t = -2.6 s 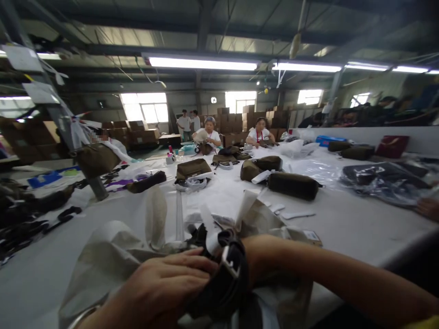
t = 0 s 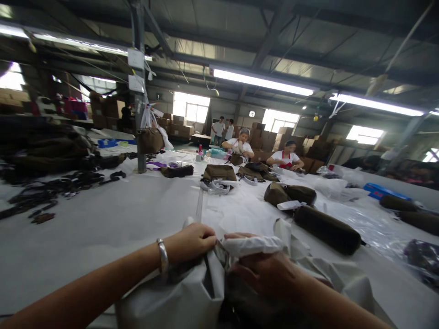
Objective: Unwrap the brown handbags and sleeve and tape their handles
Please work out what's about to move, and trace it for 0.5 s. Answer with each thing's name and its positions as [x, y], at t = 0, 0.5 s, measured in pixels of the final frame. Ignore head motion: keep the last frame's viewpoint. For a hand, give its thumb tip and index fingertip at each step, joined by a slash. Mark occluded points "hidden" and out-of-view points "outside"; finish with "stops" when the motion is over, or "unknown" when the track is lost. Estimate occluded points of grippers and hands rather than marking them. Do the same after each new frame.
large grey-beige wrapping sheet: [219, 272] [229, 268]
left hand: [217, 243]/[214, 254] [213, 266]/[227, 232]

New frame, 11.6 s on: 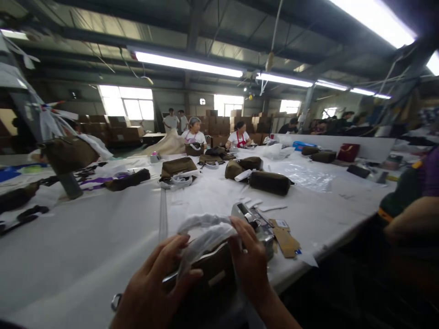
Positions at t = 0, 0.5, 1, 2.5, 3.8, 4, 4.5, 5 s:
brown handbag with white-wrapped handles: [206, 281] [203, 293] [214, 292] [139, 276] [173, 254] [191, 254] [180, 266] [184, 266]
white serrated tie strip: hidden hidden hidden hidden [230, 223] [240, 253] [212, 254] [210, 242]
left hand: [193, 270]/[185, 241] [176, 277]/[176, 322] [202, 278]/[201, 273] [147, 201]/[143, 209] [177, 209]/[169, 212] [197, 212]/[191, 217] [201, 224]/[195, 213] [198, 216]/[193, 206]
right hand: [230, 234]/[229, 219] [236, 237]/[224, 262] [245, 229]/[242, 250] [231, 241]/[225, 235] [232, 224]/[232, 224] [235, 227]/[234, 237] [213, 249]/[216, 261] [223, 227]/[217, 221]

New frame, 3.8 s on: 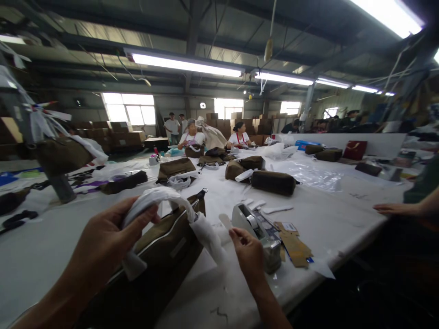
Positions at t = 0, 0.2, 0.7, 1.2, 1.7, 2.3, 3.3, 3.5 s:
brown handbag with white-wrapped handles: [151, 270] [174, 269] [160, 286] [167, 285] [168, 296] [135, 323] outside [152, 324]
white serrated tie strip: [229, 228] [239, 266] [202, 269] [201, 252] [199, 260] [191, 257] [208, 258] [215, 250]
left hand: [158, 211]/[152, 215] [183, 215]/[178, 221] [189, 229]/[184, 216] [186, 220]/[182, 208] [171, 222]/[170, 251] [160, 265]/[177, 237] [164, 208]/[165, 223] [154, 186]/[162, 204]
right hand: [230, 229]/[231, 229] [232, 233]/[232, 246] [204, 262]/[209, 276] [218, 233]/[211, 226] [188, 229]/[183, 247] [179, 236]/[184, 258] [204, 255]/[197, 249] [210, 245]/[202, 239]

